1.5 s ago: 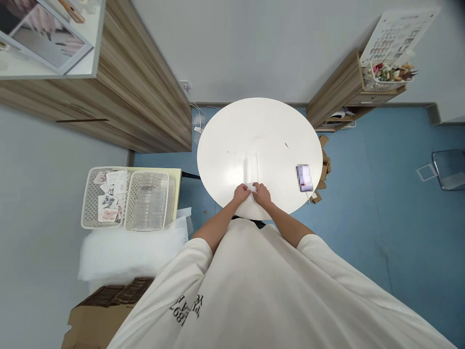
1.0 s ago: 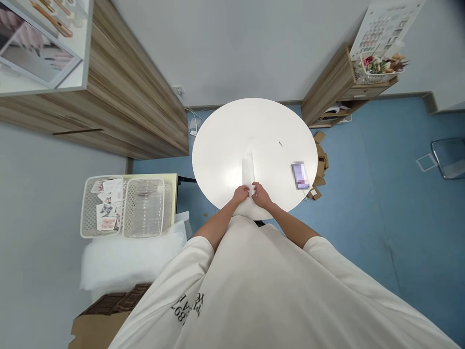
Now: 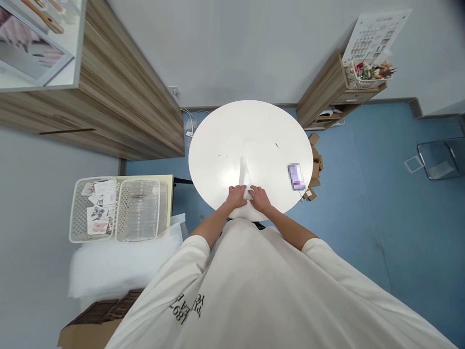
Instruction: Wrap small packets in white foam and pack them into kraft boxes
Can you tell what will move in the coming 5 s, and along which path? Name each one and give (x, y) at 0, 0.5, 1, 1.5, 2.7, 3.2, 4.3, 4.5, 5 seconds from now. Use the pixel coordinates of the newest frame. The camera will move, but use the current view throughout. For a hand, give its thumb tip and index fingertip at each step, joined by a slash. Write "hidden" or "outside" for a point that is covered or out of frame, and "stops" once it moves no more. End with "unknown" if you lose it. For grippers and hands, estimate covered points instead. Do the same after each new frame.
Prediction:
white foam-wrapped packet: (246, 180) (244, 178) (243, 177) (242, 185) (226, 180) (209, 178) stops
left hand: (244, 201)/(247, 191) (241, 189)/(241, 184) (240, 193)/(241, 180) (240, 195)/(240, 189) (223, 199)/(226, 184) (206, 196)/(209, 181) (246, 228)/(245, 215) (246, 242)/(243, 227) (200, 289)/(191, 276)
right hand: (252, 200)/(247, 193) (247, 187)/(245, 184) (249, 187)/(247, 180) (249, 194)/(246, 189) (234, 190)/(230, 181) (215, 191)/(213, 180) (260, 223)/(257, 214) (259, 233)/(255, 225) (213, 267)/(208, 259)

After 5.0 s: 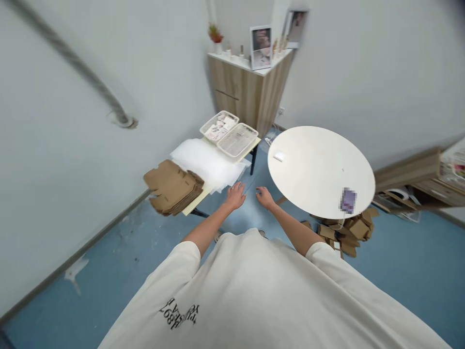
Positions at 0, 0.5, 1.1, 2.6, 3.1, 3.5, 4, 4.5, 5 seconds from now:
kraft cardboard box: (170, 186) (170, 186) (171, 184) (177, 159) (258, 144) (304, 159) (313, 168) (308, 168) (309, 169)
left hand: (244, 195)/(245, 184) (180, 203)/(179, 194) (173, 205)/(171, 202) (169, 185)/(171, 171) (250, 165)/(253, 154) (296, 174)/(299, 166) (304, 175)/(308, 172) (296, 176)/(299, 173) (299, 177)/(303, 175)
right hand: (257, 194)/(255, 189) (199, 197)/(195, 192) (186, 194)/(183, 191) (191, 168)/(183, 161) (271, 162)/(266, 151) (315, 178)/(310, 166) (320, 184)/(317, 177) (310, 184)/(306, 181) (310, 182)/(307, 182)

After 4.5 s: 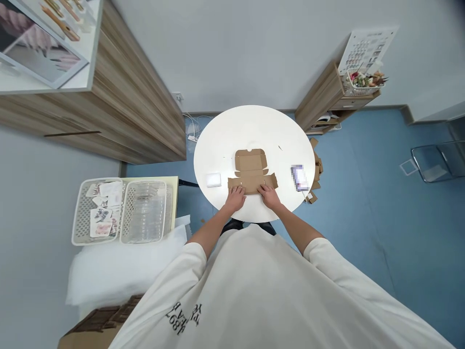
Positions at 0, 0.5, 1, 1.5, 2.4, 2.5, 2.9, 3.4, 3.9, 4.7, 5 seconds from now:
left hand: (245, 196)/(246, 188) (248, 193)/(251, 185) (251, 190)/(253, 180) (251, 190)/(255, 177) (247, 191)/(252, 182) (243, 192)/(246, 180) (238, 189)/(236, 180) (249, 191)/(245, 178) (245, 193)/(247, 183) (244, 191)/(246, 183) (246, 191)/(249, 176)
right hand: (263, 194)/(257, 189) (262, 191)/(258, 189) (266, 169)/(263, 166) unknown

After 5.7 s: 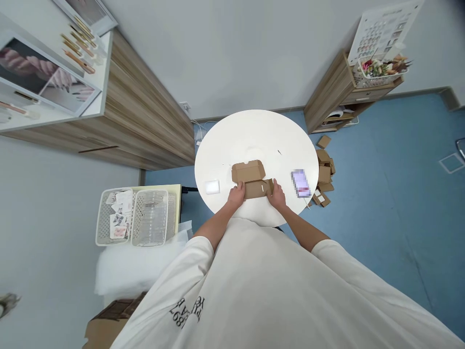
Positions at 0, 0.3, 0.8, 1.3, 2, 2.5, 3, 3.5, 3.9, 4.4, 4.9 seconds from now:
white foam-wrapped packet: (212, 187) (212, 187) (212, 187) (212, 187) (212, 187) (212, 187) (212, 187) (212, 187) (215, 187) (223, 183) (250, 191)
left hand: (243, 199)/(246, 183) (244, 199)/(246, 183) (244, 200)/(246, 183) (243, 199)/(246, 183) (243, 200)/(246, 183) (244, 200)/(246, 184) (226, 190)/(224, 183) (212, 188)/(205, 187) (215, 190)/(209, 189) (222, 187)/(219, 184) (246, 193)/(249, 186)
right hand: (269, 194)/(275, 179) (267, 194)/(266, 182) (265, 193)/(263, 179) (259, 197)/(259, 190) (259, 198)/(259, 191) (261, 196)/(255, 180) stops

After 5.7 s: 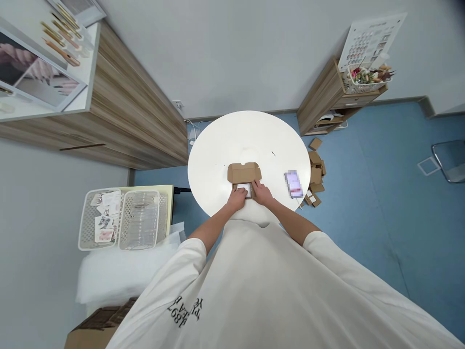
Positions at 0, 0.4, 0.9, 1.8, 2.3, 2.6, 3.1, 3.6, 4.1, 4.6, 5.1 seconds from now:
left hand: (243, 198)/(248, 196) (227, 189)/(229, 185) (228, 185)/(231, 181) (231, 182)/(232, 183) (233, 200)/(235, 190) (234, 202)/(234, 189) (233, 189)/(230, 179) (231, 183)/(231, 176) (230, 181)/(232, 174) stops
right hand: (254, 198)/(251, 182) (261, 189)/(262, 181) (251, 178)/(250, 172) (257, 178)/(253, 180) (255, 197)/(253, 190) (255, 198)/(254, 189) (256, 189)/(255, 179) (258, 182)/(255, 175) (256, 182)/(253, 172) (256, 178)/(252, 171) (256, 178)/(253, 171)

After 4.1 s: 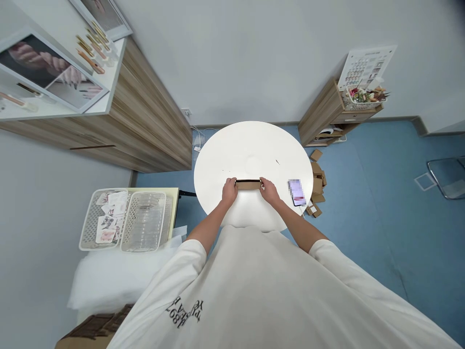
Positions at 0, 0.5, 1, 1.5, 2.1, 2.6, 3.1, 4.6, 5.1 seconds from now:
kraft cardboard box: (248, 184) (248, 183) (249, 183) (248, 184) (248, 185) (247, 195) (247, 195) (345, 179) (343, 178)
left hand: (236, 186)/(238, 179) (236, 183)/(238, 178) (236, 184)/(239, 178) (238, 196)/(236, 180) (239, 193)/(232, 179) (239, 211)/(232, 195) unknown
right hand: (262, 188)/(259, 178) (261, 184)/(258, 177) (261, 184)/(258, 178) (257, 195)/(259, 178) (257, 186)/(262, 176) (255, 205)/(262, 194) (256, 202)/(258, 197) (357, 195)/(359, 187) (345, 199)/(343, 193)

